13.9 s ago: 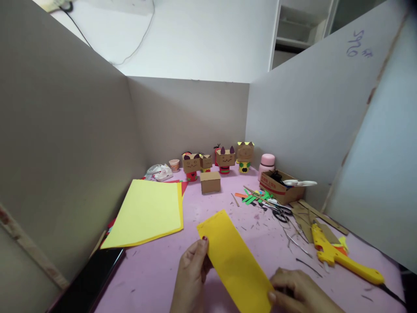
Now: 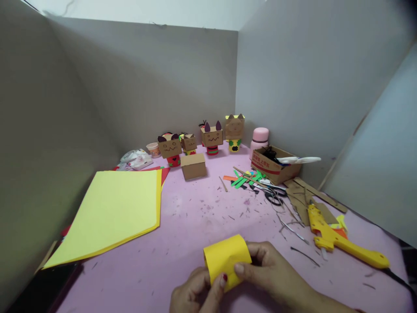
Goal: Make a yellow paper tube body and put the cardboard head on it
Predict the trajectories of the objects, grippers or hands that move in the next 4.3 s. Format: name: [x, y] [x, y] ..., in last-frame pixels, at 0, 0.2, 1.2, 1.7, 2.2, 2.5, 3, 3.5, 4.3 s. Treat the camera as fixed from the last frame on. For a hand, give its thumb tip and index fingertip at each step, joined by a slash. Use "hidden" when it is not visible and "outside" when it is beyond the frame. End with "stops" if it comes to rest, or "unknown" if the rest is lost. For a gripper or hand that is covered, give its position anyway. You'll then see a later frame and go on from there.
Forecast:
yellow paper strip / tube: [227, 260] [226, 260] [224, 263] [226, 266] [222, 273] [246, 301] [249, 286] [248, 292] [248, 305]
right hand: [237, 270]/[228, 266] [240, 256]/[235, 261] [243, 263]/[227, 273] [234, 278]/[222, 273] [245, 225]/[240, 239] [243, 237]/[230, 249] [244, 269]/[237, 272] [239, 289]/[231, 281] [236, 303]/[254, 294]

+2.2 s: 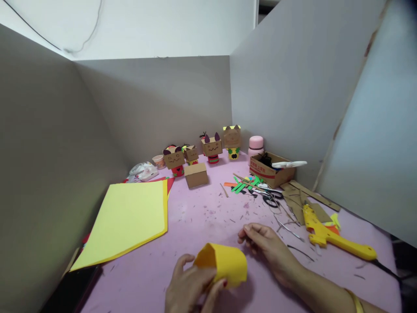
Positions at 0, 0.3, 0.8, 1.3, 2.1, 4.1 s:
yellow paper strip / tube: [223, 264] [243, 285] [247, 276] [245, 279] [246, 292] [227, 266]
left hand: [220, 281]/[224, 278] outside/[231, 256] [252, 303]/[217, 247] [241, 274]/[239, 267] [231, 282]/[230, 291] [224, 262]/[235, 264]
right hand: [242, 224]/[239, 237] [240, 234]/[231, 246] [242, 262]/[237, 265] [236, 274]/[231, 271] [236, 288]/[251, 282] [241, 253]/[245, 274]

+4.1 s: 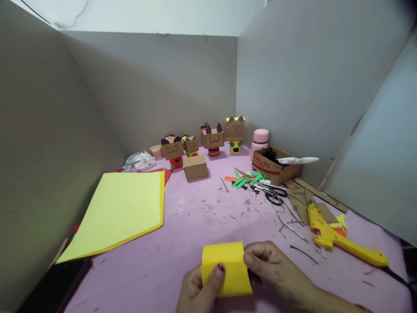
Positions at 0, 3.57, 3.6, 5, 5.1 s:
right hand: [244, 256]/[245, 278] [237, 270]/[243, 293] [237, 271]/[243, 294] [235, 279]/[234, 283] [235, 279]/[235, 281]

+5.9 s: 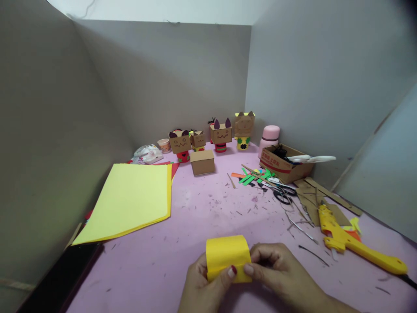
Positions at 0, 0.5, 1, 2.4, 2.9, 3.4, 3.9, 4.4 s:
yellow paper strip / tube: [229, 258] [233, 251] [232, 255] [226, 260] [238, 309] [238, 244] [238, 239] [239, 244]
left hand: [237, 266]/[237, 254] [224, 253]/[229, 249] [222, 259]/[230, 253] [214, 247]/[219, 252] [235, 271]/[233, 287] [230, 264]/[230, 267] [218, 255]/[225, 250] [222, 261]/[227, 253]
right hand: [243, 271]/[249, 277] [245, 251]/[252, 264] [246, 248]/[249, 262] [242, 272]/[243, 286] [246, 286]/[240, 283] [254, 239]/[251, 243] [249, 241]/[240, 245] [246, 252]/[235, 242]

